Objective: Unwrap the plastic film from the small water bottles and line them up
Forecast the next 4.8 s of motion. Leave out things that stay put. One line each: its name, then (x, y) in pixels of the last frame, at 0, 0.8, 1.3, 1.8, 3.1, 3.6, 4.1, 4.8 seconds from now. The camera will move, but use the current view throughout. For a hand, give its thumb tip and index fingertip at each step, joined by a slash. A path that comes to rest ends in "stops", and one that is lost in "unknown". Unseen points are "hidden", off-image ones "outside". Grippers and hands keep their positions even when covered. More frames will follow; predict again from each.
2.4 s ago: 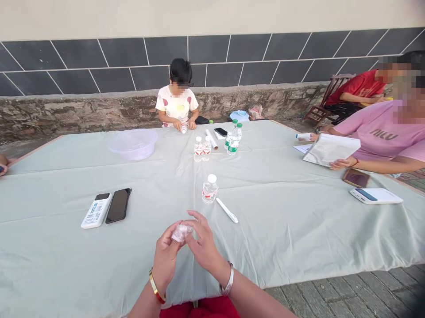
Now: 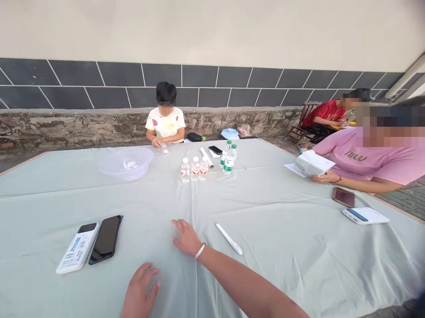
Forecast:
small water bottle with red label: (164, 148) (164, 148) (164, 148) (164, 148) (164, 148) (164, 148) (164, 148) (162, 165)
right hand: (175, 237)/(172, 220) (177, 280)/(176, 258) (176, 280)/(176, 258) (177, 278)/(176, 257) (176, 281)/(176, 259) (177, 281)/(175, 260) (181, 213)/(178, 206) (163, 174)/(169, 170)

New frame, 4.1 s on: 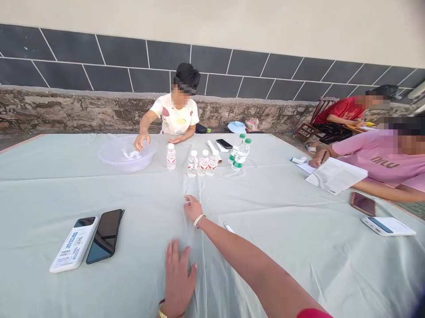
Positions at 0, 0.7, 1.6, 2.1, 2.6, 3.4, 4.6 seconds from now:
small water bottle with red label: (171, 157) (168, 157) (183, 292) (184, 298) (188, 305) (196, 316) (189, 288)
clear plastic film: (171, 158) (167, 158) (188, 311) outside outside outside outside
slim white cutter tool: (229, 229) (229, 229) (229, 229) (208, 231) (208, 297) (243, 243) (243, 243)
left hand: (187, 254)/(185, 240) (208, 265)/(200, 251) (175, 264)/(181, 263) (178, 265)/(176, 268) unknown
right hand: (186, 208)/(182, 200) (166, 166)/(173, 162) (203, 252)/(207, 260) (214, 231)/(208, 237) (212, 296)/(204, 287) (195, 259)/(192, 267) (232, 263)/(218, 246)

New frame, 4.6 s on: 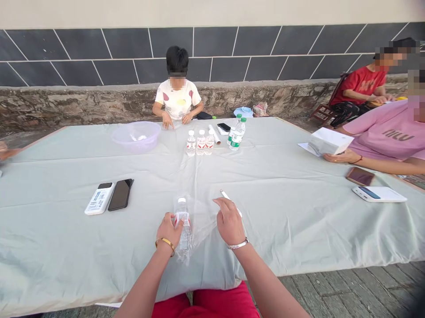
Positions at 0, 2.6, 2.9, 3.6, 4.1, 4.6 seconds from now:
small water bottle with red label: (183, 225) (210, 182) stops
clear plastic film: (199, 221) (168, 276) (156, 254) (164, 243) (175, 234) (178, 217)
right hand: (219, 213)/(209, 202) (167, 289)/(157, 283) (182, 270)/(181, 270) (173, 268)/(171, 263) (174, 231)/(172, 235) (190, 219)/(183, 213)

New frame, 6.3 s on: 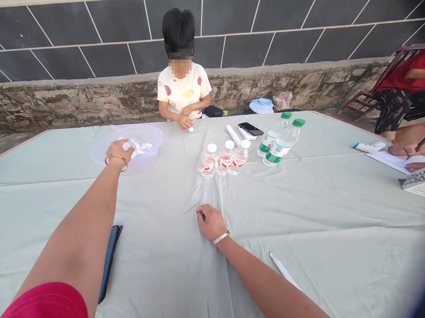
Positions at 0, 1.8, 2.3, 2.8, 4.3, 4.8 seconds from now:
small water bottle with red label: (189, 124) (189, 124) (189, 124) (189, 124) (189, 151) (181, 180)
clear plastic film: hidden hidden hidden hidden (189, 153) (182, 182)
left hand: (130, 144)/(125, 148) outside unknown
right hand: (202, 215)/(197, 214) outside/(199, 310) outside/(199, 312) outside/(199, 314) (180, 166)/(194, 158) (178, 191)/(184, 184)

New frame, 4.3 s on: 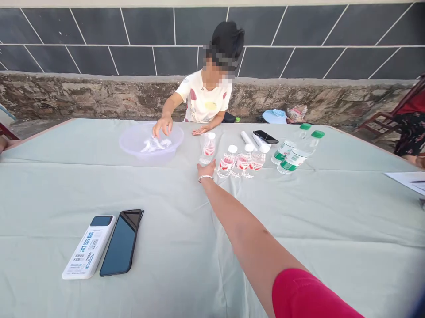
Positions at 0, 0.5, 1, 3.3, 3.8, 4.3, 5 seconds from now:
small water bottle with red label: (208, 151) (200, 177) hidden hidden hidden outside outside
clear plastic film: (208, 153) (201, 178) outside outside outside outside outside
right hand: (198, 164)/(211, 158) (197, 186)/(202, 181) outside outside outside (294, 314)/(282, 313) outside

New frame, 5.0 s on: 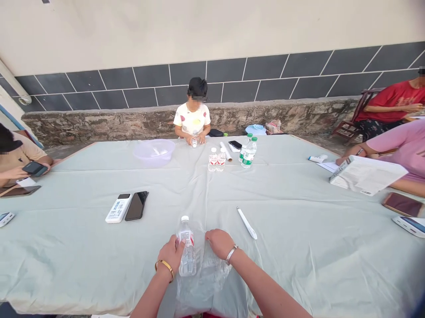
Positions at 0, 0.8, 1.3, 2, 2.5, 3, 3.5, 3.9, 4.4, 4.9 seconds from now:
small water bottle with red label: (187, 246) (201, 242) (222, 209) (224, 201) (224, 201) (224, 201) (215, 190) (202, 161) stops
clear plastic film: (203, 269) (182, 255) (182, 226) (196, 267) (187, 252) (192, 237) (187, 234) (189, 232) (150, 157) (153, 153)
left hand: (183, 239)/(178, 248) (164, 235)/(163, 234) (160, 243)/(162, 245) (191, 265)/(187, 264) (180, 247)/(181, 250) (192, 238)/(194, 237) (187, 230)/(185, 233) (184, 230)/(186, 237) (151, 156)/(151, 155) (152, 153)/(152, 153)
right hand: (213, 240)/(205, 240) (202, 241)/(202, 231) (218, 212)/(227, 200) (204, 256)/(180, 265) (197, 238)/(196, 243) (190, 241)/(189, 248) (209, 197)/(216, 194) (198, 166)/(207, 165) (196, 188)/(197, 180) (195, 190)/(193, 185)

